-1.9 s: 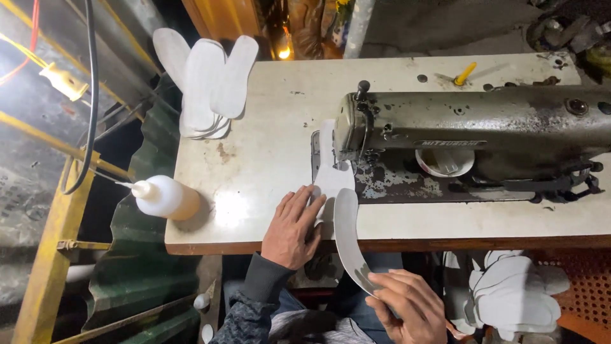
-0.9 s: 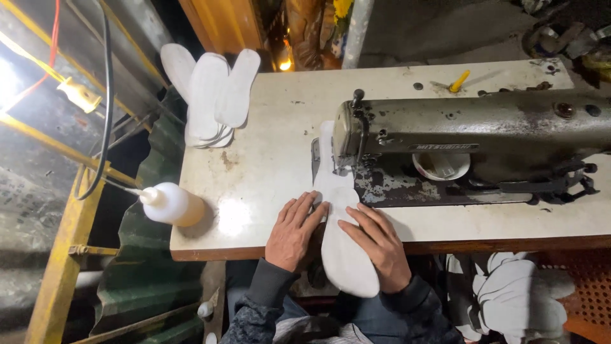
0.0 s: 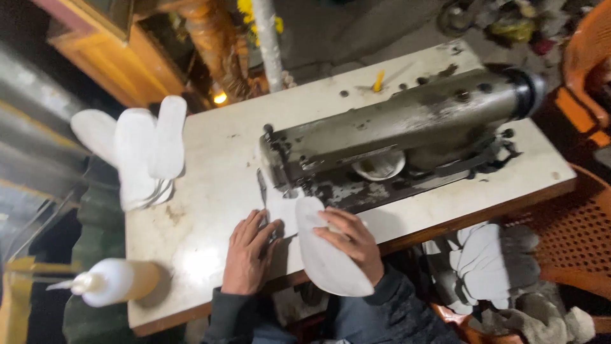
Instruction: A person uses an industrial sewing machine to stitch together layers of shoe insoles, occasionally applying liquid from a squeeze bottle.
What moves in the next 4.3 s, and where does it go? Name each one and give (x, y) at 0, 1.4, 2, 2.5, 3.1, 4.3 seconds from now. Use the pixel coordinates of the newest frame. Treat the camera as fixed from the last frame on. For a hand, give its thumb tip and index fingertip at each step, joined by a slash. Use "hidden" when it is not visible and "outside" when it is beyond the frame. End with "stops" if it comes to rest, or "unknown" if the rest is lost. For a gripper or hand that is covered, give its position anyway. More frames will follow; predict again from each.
white shoe insole: (275, 196) (271, 182) (267, 179) (265, 173) (261, 170) (252, 161)
white shoe insole: (325, 248) (321, 266) (304, 267) (303, 257) (299, 257) (290, 251)
left hand: (277, 242)/(277, 222) (278, 225)/(272, 211) (273, 222)/(271, 207) (283, 228)/(282, 211) (285, 226)/(279, 207) (278, 224)/(276, 207)
right hand: (318, 257)/(318, 228) (328, 275)/(311, 249) (314, 266)/(299, 250) (307, 257)/(294, 242) (305, 248)/(293, 239) (303, 240)/(290, 233)

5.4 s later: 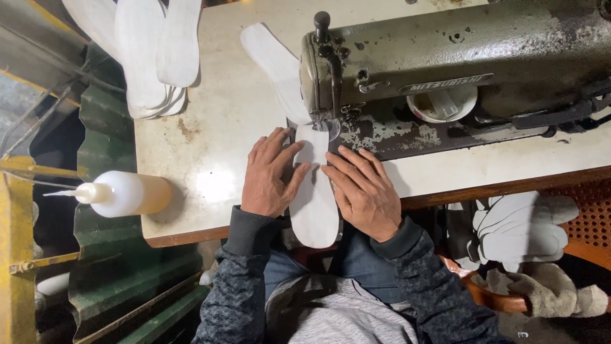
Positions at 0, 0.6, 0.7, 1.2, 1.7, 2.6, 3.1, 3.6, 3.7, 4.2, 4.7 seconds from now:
white shoe insole: (282, 75) (282, 75) (279, 69) (275, 65) (254, 97) (200, 40) stops
white shoe insole: (313, 187) (313, 180) (313, 180) (313, 173) (311, 166) (315, 159) (317, 153) (316, 148) (316, 148) (313, 143) (313, 141)
left hand: (312, 163)/(304, 144) (305, 159)/(302, 139) (297, 154)/(299, 136) (284, 139)/(279, 118) (219, 128)/(219, 114) (330, 221)/(319, 192) (339, 212)/(328, 187) (335, 206)/(320, 182) (334, 207)/(320, 181) (329, 203)/(315, 173) (325, 198)/(313, 170)
right hand: (335, 179)/(322, 168) (336, 178)/(324, 168) (336, 179)/(324, 169) (338, 182)/(327, 171) (338, 180)/(325, 171) (345, 178)/(330, 166) stops

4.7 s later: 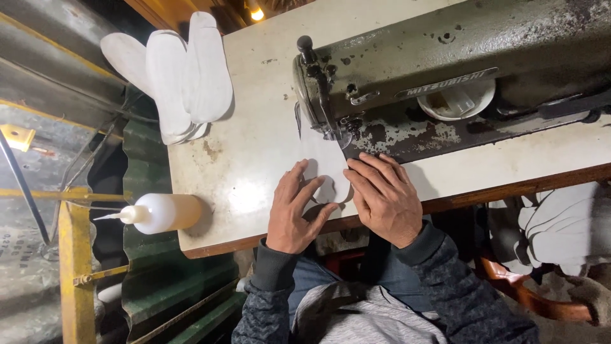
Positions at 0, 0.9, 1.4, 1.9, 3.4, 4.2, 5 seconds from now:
white shoe insole: (322, 150) (320, 147) (318, 143) (315, 140) (307, 122) (300, 114) (296, 112)
left hand: (339, 206)/(325, 179) (332, 197)/(320, 174) (330, 193)/(317, 169) (328, 191)/(314, 166) (329, 179)/(316, 141) (327, 170)/(313, 137) (327, 169)/(306, 137)
right hand: (355, 183)/(344, 174) (351, 183)/(342, 172) (346, 186)/(343, 168) (344, 188)/(343, 166) (338, 179)/(341, 157) stops

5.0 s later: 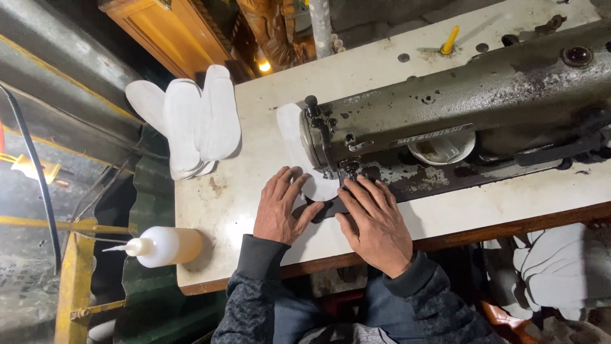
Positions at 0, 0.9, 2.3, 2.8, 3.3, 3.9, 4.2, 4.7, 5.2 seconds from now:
white shoe insole: (299, 153) (294, 156) (291, 202) (306, 208) (309, 213) (317, 218) (320, 215) (320, 211) (321, 205)
left hand: (326, 205)/(307, 175) (321, 202)/(308, 179) (328, 221)/(311, 202) (308, 250)/(290, 228) (296, 272)/(287, 256) (310, 282)/(307, 270) (314, 280)/(312, 269) (318, 273)/(316, 260) (324, 264)/(320, 253)

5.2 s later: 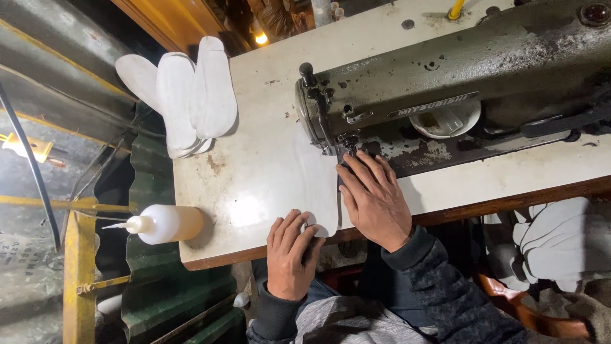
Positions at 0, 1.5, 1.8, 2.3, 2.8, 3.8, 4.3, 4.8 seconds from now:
white shoe insole: (318, 181) (318, 165) (317, 161) (313, 156) (311, 152) (305, 144) (302, 138) (301, 133)
left hand: (321, 239)/(317, 228) (331, 219)/(324, 210) (334, 215)/(326, 204) (334, 212)/(325, 196) (333, 203)/(322, 190) (326, 193)/(313, 171) (326, 184)/(311, 163) (325, 178)/(312, 156)

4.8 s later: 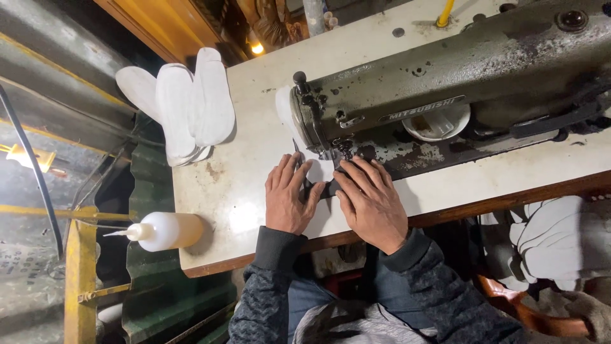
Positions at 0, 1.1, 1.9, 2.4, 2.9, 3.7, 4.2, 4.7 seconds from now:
white shoe insole: (299, 140) (316, 161) (292, 114) (296, 115) (286, 110) (287, 119) (263, 126) (178, 106)
white shoe insole: hidden (580, 243) (560, 242) outside (410, 215) (374, 192) (383, 190) (380, 188)
left hand: (324, 184)/(311, 162) (320, 175)/(304, 158) (318, 170)/(311, 150) (310, 166)/(306, 146) (308, 163)/(300, 144) (305, 168)/(299, 153) (227, 161)/(229, 155) (221, 161)/(190, 143)
right hand: (336, 192)/(335, 176) (506, 267)/(519, 253) (534, 259)/(540, 261) outside (463, 292)/(454, 280) (386, 229)/(362, 193) (380, 238)/(372, 188) (379, 235)/(372, 186)

